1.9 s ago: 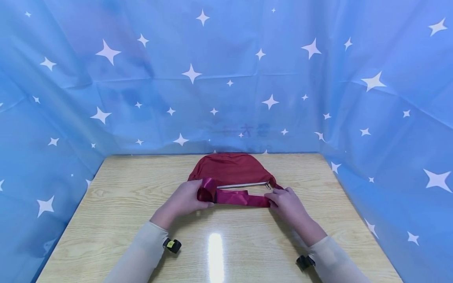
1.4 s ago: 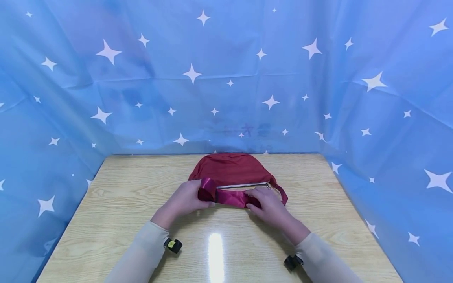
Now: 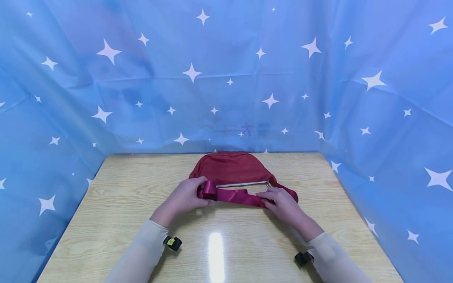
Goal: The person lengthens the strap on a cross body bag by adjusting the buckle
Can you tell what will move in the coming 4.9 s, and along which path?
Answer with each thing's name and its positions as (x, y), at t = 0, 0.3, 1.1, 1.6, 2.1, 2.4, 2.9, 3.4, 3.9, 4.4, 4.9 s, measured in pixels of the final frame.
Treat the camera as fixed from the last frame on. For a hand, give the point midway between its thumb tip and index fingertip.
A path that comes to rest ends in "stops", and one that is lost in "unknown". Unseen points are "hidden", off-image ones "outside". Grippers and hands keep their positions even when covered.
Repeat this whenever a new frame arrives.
right hand: (264, 198) (264, 198) (242, 201) (245, 203) (253, 201) (258, 200) (257, 200) (236, 199) (235, 198) (244, 196) (251, 195)

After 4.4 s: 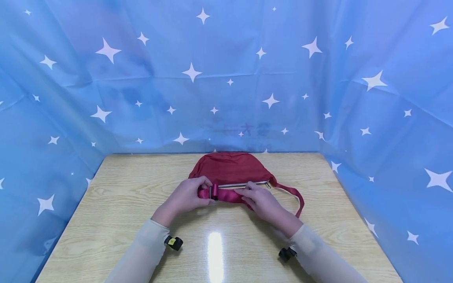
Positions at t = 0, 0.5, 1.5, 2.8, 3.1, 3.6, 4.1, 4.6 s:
right hand: (244, 196) (251, 195) (231, 198) (228, 195) (223, 195) (226, 196) stops

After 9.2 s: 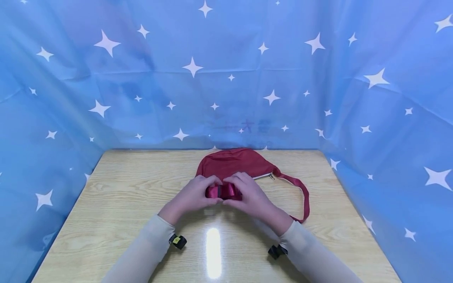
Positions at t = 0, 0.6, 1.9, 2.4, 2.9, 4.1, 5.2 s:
left hand: (227, 194) (226, 195) (223, 196) (222, 196) (219, 196) (216, 195) (214, 194)
right hand: (228, 193) (231, 192) (236, 194) (246, 192) (255, 201) (246, 195) (261, 194)

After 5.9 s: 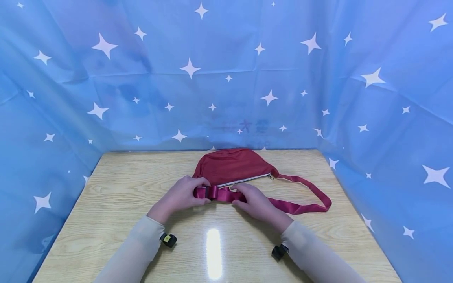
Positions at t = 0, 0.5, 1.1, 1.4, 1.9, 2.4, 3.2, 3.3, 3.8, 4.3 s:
right hand: (238, 196) (234, 196) (242, 194) (246, 194) (237, 195) (227, 193) (231, 195) (227, 195) (221, 193) (223, 191)

